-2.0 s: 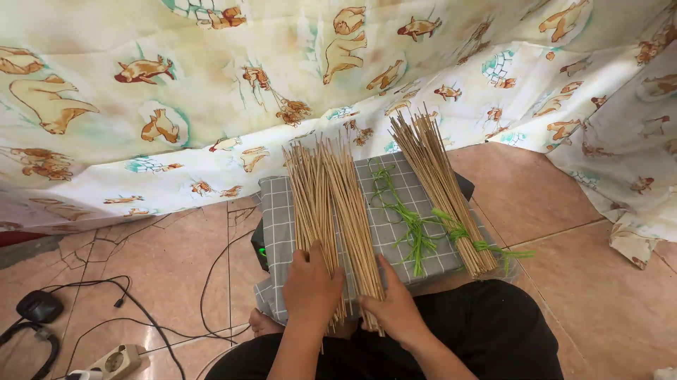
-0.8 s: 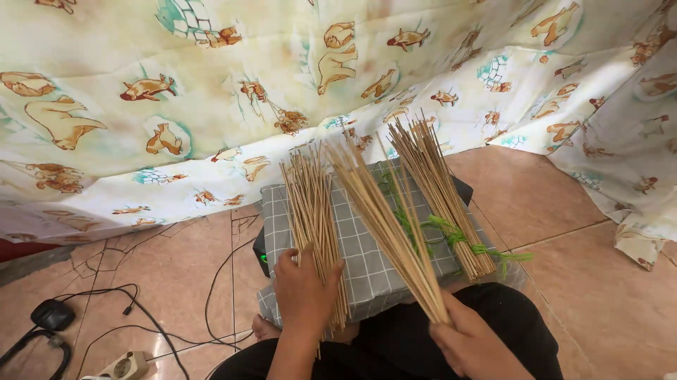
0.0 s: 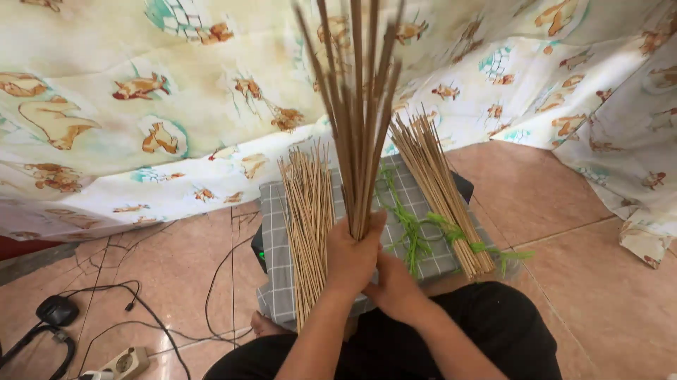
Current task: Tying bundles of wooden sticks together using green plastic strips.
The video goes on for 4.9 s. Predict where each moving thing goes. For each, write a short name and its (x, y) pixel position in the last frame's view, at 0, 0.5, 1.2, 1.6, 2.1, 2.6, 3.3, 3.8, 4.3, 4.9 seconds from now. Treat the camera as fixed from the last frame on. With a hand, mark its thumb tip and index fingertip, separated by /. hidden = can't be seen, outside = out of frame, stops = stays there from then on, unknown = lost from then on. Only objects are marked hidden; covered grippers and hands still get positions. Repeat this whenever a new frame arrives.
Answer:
bundle of thin wooden sticks: (358, 158) (360, 186) (349, 215) (345, 223) (458, 201) (324, 154) (366, 168) (348, 167) (329, 203) (361, 220)
left hand: (383, 218)/(380, 230) (374, 255)/(351, 222) (336, 270)/(313, 246) (334, 269)/(315, 245) (356, 253)/(340, 233) (338, 215)/(368, 182) (396, 226)/(388, 230) (392, 230)/(386, 241) (328, 267)/(305, 249) (320, 269)/(304, 248)
right hand: (361, 284)/(357, 260) (371, 293)/(368, 297) (367, 305)/(365, 284) (369, 306)/(366, 296) (442, 338)/(429, 308) (363, 278)/(362, 290) (341, 271)/(334, 258) (364, 277)/(361, 255) (355, 294)/(363, 267) (382, 303)/(372, 303)

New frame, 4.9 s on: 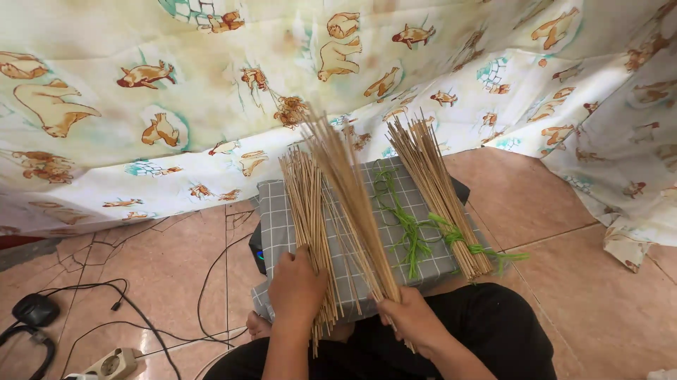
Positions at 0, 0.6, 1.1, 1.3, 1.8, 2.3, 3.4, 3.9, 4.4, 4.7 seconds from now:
bundle of thin wooden sticks: (362, 222) (434, 211) (343, 163) (381, 147) (386, 167) (283, 171) (266, 177) (179, 204) (230, 181) (223, 195)
green plastic strip: (413, 239) (413, 239) (413, 239) (413, 239) (413, 239) (407, 227) (463, 194) (296, 225) (375, 265) (328, 235)
left hand: (320, 271)/(303, 250) (330, 261)/(306, 236) (394, 217)/(390, 220) (404, 198)/(398, 214) (402, 232)/(396, 226) (360, 227)/(361, 229) (312, 226)/(313, 234) (264, 224)/(268, 227) (316, 232)/(318, 229) (307, 235)/(318, 233)
right hand: (383, 304)/(371, 305) (436, 313)/(431, 320) (373, 297)/(361, 284) (352, 283)/(343, 269) (346, 285)/(342, 268) (415, 241)/(402, 233) (595, 120)/(593, 107) unknown

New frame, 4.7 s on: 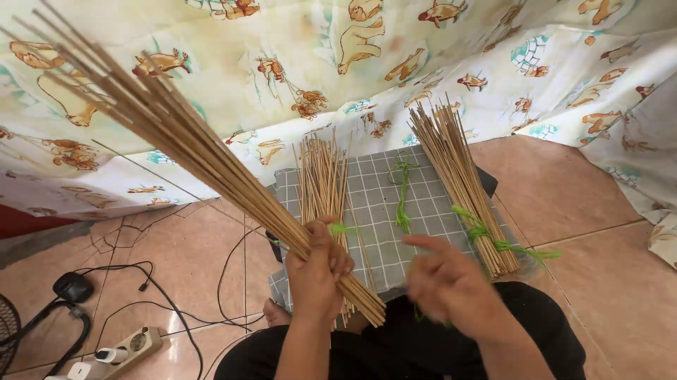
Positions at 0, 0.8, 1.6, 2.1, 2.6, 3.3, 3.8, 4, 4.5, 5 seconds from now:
bundle of thin wooden sticks: (235, 185) (304, 196) (279, 299) (290, 321) (357, 326) (267, 305) (252, 293) (268, 309) (285, 326) (293, 326)
green plastic strip: (341, 229) (386, 278) (509, 234) (469, 279) (468, 245) (521, 328) (498, 347) (497, 305) (519, 335) (496, 332)
left hand: (320, 226)/(332, 224) (357, 249)/(286, 219) (391, 304)/(374, 287) (413, 331)/(400, 304) (432, 334)/(448, 322) (406, 298)/(395, 301) (400, 295)/(389, 299) (394, 285)/(386, 288) (414, 301)/(401, 304) (408, 308)/(397, 308)
right hand: (417, 280)/(407, 237) (386, 301)/(392, 309) (519, 262)/(423, 257) (451, 266)/(436, 249) (491, 230)/(457, 190) (446, 250)/(437, 248) (459, 265)/(441, 256) (442, 333)/(425, 328) (463, 362)/(458, 365) (448, 361)/(449, 362)

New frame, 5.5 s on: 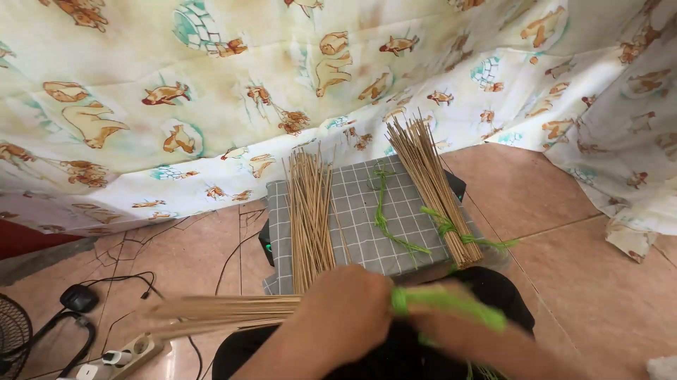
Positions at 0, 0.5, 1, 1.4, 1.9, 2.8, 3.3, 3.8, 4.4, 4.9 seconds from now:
bundle of thin wooden sticks: (284, 309) (284, 317) (267, 332) (249, 337) (256, 337) (370, 307) (363, 305) (354, 316) (352, 305) (357, 305)
green plastic strip: (423, 300) (423, 306) (410, 302) (406, 335) (402, 342) (379, 262) (368, 255) (358, 240) (377, 257) (374, 257)
left hand: (370, 296)/(362, 298) (370, 303)/(362, 306) (355, 298)/(350, 299) (368, 323)/(361, 321) (372, 339)/(363, 336) (370, 243)/(385, 259) (347, 244)/(358, 245) (364, 250)/(362, 246) (373, 233)/(363, 236) (362, 245)/(366, 256)
right hand: (402, 341)/(393, 324) (398, 324)/(383, 316) (388, 339)/(380, 334) (394, 284)/(392, 282) (396, 298)/(398, 305) (381, 259)/(376, 263) (387, 247)/(381, 251) (363, 260)/(355, 245) (368, 261)/(362, 252) (374, 258)/(370, 256)

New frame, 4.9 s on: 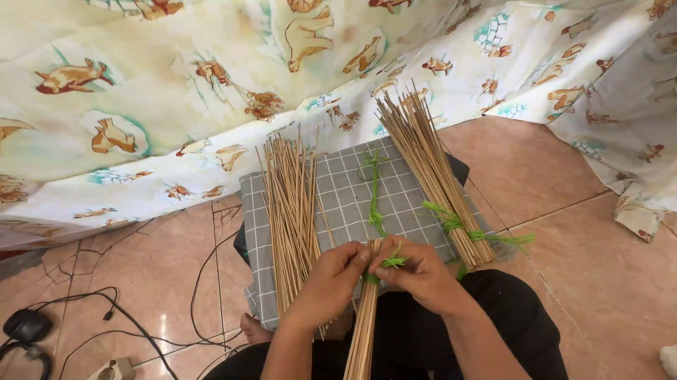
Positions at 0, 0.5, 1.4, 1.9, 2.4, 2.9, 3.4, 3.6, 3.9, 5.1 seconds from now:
bundle of thin wooden sticks: (364, 329) (360, 335) (354, 341) (362, 335) (361, 335) (359, 334) (363, 334) (424, 319) (495, 184) (438, 178)
green plastic strip: (381, 270) (380, 252) (368, 244) (373, 269) (372, 267) (366, 269) (371, 273) (487, 206) (575, 259) (479, 244)
left hand: (366, 256)/(371, 269) (372, 267)/(375, 256) (364, 268)/(367, 257) (367, 270)/(374, 270) (370, 266)/(376, 262) (350, 251)/(357, 240) (341, 260)/(349, 239) (308, 253)/(310, 229) (295, 241)/(294, 225) (291, 249)/(285, 254)
right hand: (380, 270)/(375, 269) (380, 255)/(372, 249) (378, 269)/(378, 214) (385, 277)/(383, 251) (385, 269)/(384, 262) (400, 289)/(404, 292) (385, 289)/(373, 280) (514, 245)/(506, 218) (543, 255)/(556, 251) (364, 284)/(367, 247)

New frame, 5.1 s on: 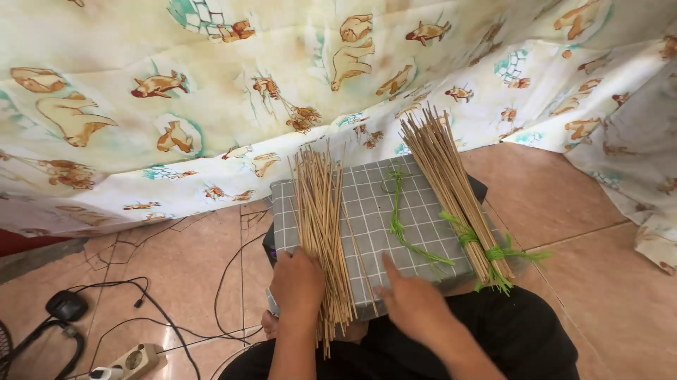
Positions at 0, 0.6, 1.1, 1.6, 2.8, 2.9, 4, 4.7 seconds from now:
bunch of loose wooden sticks: (322, 241) (330, 241) (344, 248) (348, 253) (359, 258) (360, 258) (337, 151) (426, 165)
left hand: (312, 255)/(306, 261) (320, 258)/(318, 255) (345, 263)/(338, 263) (344, 265)/(332, 254) (341, 270)/(341, 270) (346, 274)/(350, 267) (364, 216)/(350, 209) (394, 247)/(376, 224)
right hand: (380, 293)/(384, 258) (350, 300)/(363, 266) (361, 318)/(362, 279) (369, 301)/(369, 275) (363, 312)/(371, 265) (359, 312)/(368, 266) (383, 293)/(391, 258) (368, 214)/(368, 172)

